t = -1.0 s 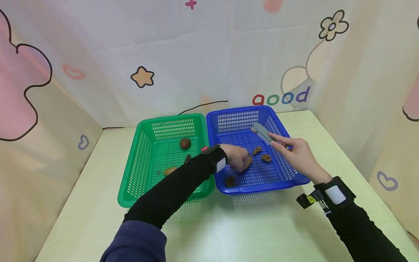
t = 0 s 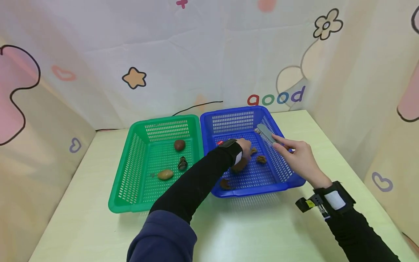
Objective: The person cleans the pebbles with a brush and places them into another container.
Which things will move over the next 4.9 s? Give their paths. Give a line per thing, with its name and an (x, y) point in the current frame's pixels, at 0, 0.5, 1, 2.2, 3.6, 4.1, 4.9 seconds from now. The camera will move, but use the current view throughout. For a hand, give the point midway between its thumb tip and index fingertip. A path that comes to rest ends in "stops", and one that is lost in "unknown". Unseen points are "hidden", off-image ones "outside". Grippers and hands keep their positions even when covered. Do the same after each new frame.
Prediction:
gray-blue scrub brush: (267, 134) (269, 136) (269, 136) (261, 134) (241, 130) (243, 133) (244, 134)
large dark mottled pebble: (240, 164) hidden hidden (239, 141) (233, 135) stops
left hand: (248, 155) (251, 158) (246, 163) (247, 129) (234, 121) (233, 123) (233, 125)
right hand: (271, 140) (274, 141) (274, 142) (267, 140) (248, 138) (249, 141) (249, 145)

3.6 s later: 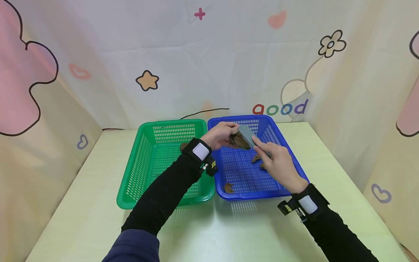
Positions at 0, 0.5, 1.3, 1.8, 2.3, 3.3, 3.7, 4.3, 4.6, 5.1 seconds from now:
gray-blue scrub brush: (249, 136) (250, 139) (251, 140) (245, 138) (242, 143) (245, 133) (238, 136) (241, 133) (245, 132) (247, 134)
large dark mottled pebble: (240, 140) (238, 140) (238, 143) (235, 140) (230, 138) (236, 139) (231, 141) (233, 142) (235, 142) (233, 139)
right hand: (255, 144) (255, 147) (255, 151) (251, 151) (248, 151) (252, 143) (248, 144) (249, 142) stops

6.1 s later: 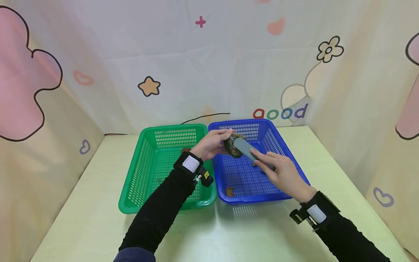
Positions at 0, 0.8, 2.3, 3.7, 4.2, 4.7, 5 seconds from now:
gray-blue scrub brush: (246, 148) (244, 151) (257, 154) (254, 147) (253, 146) stops
large dark mottled pebble: (233, 146) (231, 146) (222, 138) (221, 138) (221, 138) (211, 137) (201, 137)
flat piece of brown mud: hidden (240, 140) (251, 160) (247, 152) (246, 151) stops
left hand: (235, 132) (232, 132) (227, 126) (226, 126) (226, 125) (216, 125) (206, 126)
right hand: (255, 154) (255, 158) (263, 161) (259, 151) (258, 151) stops

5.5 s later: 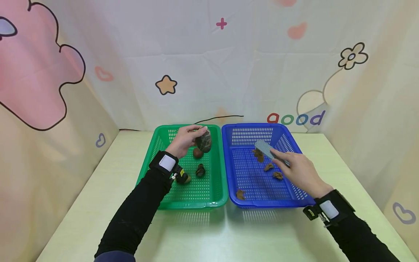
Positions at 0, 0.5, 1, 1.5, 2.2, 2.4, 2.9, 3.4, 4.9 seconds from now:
large dark mottled pebble: (203, 140) (193, 144) (187, 150) (185, 155) (186, 160) stops
left hand: (209, 129) (199, 132) (195, 138) (194, 143) (196, 150) (194, 150) (189, 148) (189, 149) (259, 140)

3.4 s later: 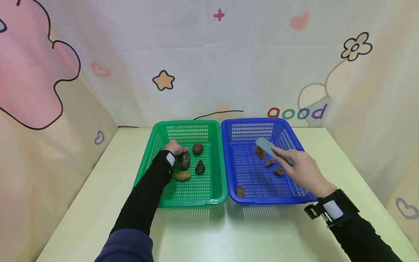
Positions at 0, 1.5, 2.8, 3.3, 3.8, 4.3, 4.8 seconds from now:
gray-blue scrub brush: (267, 146) (267, 139) (268, 139) (290, 133) (288, 137) (285, 139) (284, 142)
flat piece of brown mud: (259, 153) (256, 147) (249, 147) (247, 156) (245, 154) (245, 154) (239, 171)
left hand: (188, 145) (259, 136) (259, 140) (258, 152) (258, 150) (252, 150) (250, 147)
right hand: (272, 153) (273, 146) (274, 146) (290, 139) (291, 142) (289, 144) (288, 146)

